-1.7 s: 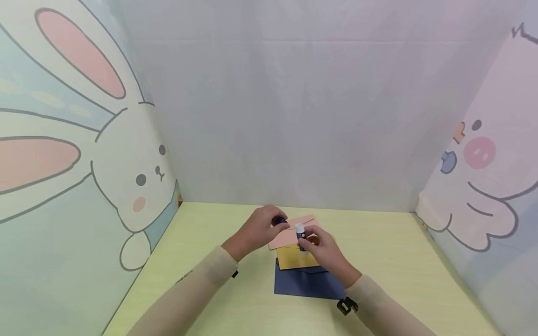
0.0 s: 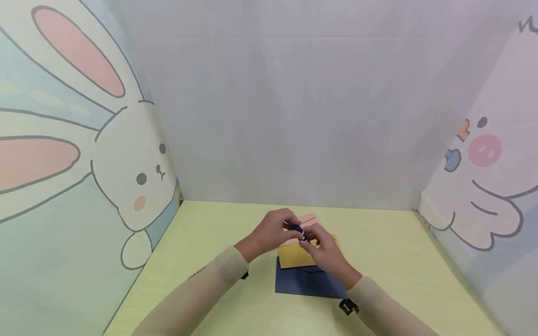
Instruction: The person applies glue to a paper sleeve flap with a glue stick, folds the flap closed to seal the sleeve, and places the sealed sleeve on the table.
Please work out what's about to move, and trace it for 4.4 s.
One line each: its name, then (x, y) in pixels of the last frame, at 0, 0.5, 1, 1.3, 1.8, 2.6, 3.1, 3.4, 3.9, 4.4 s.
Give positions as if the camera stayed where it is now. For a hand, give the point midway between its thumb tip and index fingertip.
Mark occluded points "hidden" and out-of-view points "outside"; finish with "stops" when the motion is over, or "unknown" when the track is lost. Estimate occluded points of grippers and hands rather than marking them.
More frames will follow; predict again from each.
dark blue glue stick: (306, 240) (307, 240) (312, 242) (322, 242) (352, 241) stops
dark blue glue stick cap: (297, 229) (298, 229) (301, 234) (311, 235) (341, 237) (352, 245) stops
left hand: (303, 234) (304, 235) (306, 239) (304, 236) (268, 229) (256, 230) stops
right hand: (300, 242) (300, 242) (305, 245) (317, 245) (350, 243) (360, 246) stops

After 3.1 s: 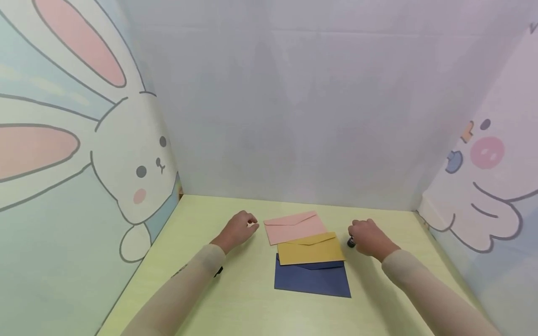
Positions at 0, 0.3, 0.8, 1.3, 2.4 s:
dark blue glue stick: (352, 242) (351, 242) (351, 243) (352, 243) (347, 230)
dark blue glue stick cap: (351, 244) (351, 243) (350, 243) (351, 244) (340, 226)
right hand: (359, 245) (357, 243) (357, 242) (358, 242) (349, 234)

